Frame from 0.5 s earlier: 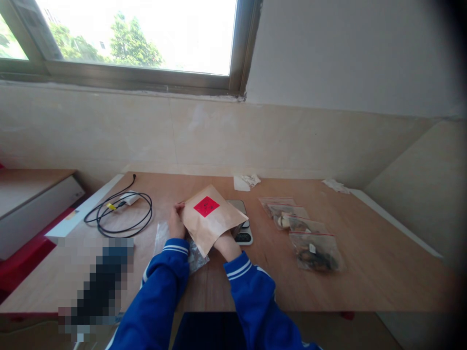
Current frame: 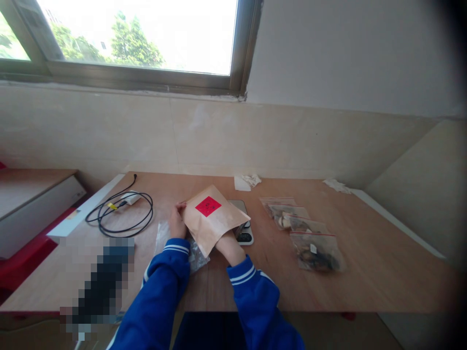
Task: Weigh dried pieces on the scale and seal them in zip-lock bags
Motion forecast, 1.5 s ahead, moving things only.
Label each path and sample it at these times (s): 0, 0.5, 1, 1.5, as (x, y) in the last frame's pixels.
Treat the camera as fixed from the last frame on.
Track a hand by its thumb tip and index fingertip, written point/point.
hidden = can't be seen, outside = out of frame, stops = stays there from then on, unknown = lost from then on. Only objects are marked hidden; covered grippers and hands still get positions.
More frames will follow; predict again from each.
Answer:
brown paper pouch with red label: (212, 216) (212, 214) (212, 211) (202, 191)
right hand: (204, 227)/(200, 221) (216, 229)/(206, 217) (232, 222)/(231, 223) (248, 202)/(247, 203)

